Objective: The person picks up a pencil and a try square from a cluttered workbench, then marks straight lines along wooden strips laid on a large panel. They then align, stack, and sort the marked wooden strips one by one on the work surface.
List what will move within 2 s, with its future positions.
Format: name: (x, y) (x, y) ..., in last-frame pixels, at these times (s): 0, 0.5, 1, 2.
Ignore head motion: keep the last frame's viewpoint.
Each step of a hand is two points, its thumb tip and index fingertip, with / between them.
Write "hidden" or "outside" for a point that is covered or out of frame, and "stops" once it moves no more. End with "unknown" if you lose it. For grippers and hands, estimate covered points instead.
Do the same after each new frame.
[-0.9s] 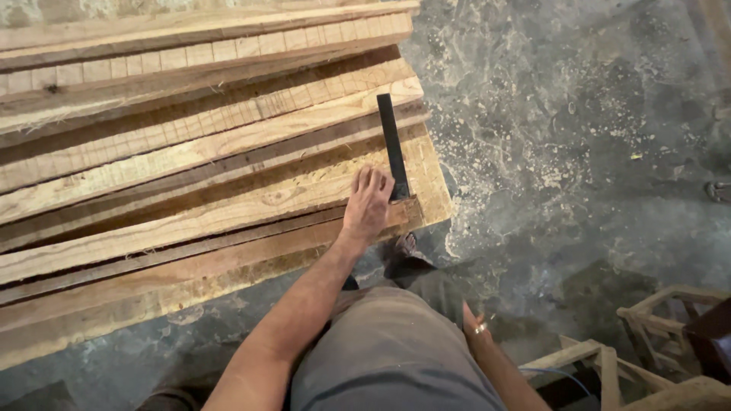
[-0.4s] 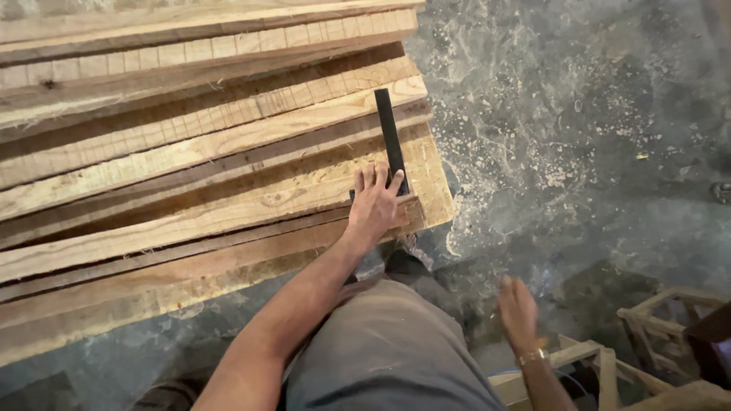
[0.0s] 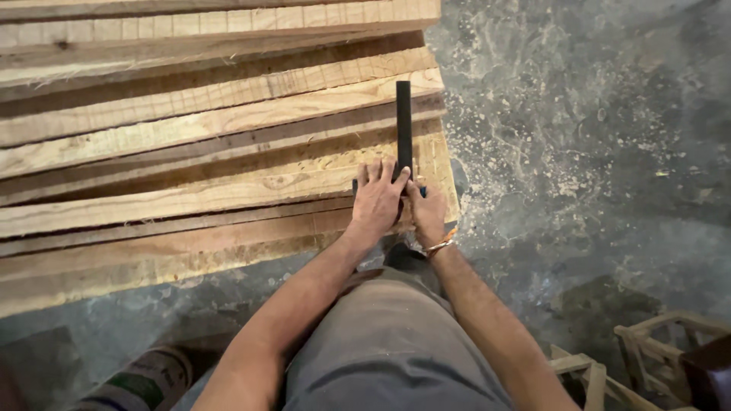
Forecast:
right hand: (407, 180)/(404, 183) (406, 184)/(403, 193) (412, 178)/(410, 184) (424, 195)/(417, 187)

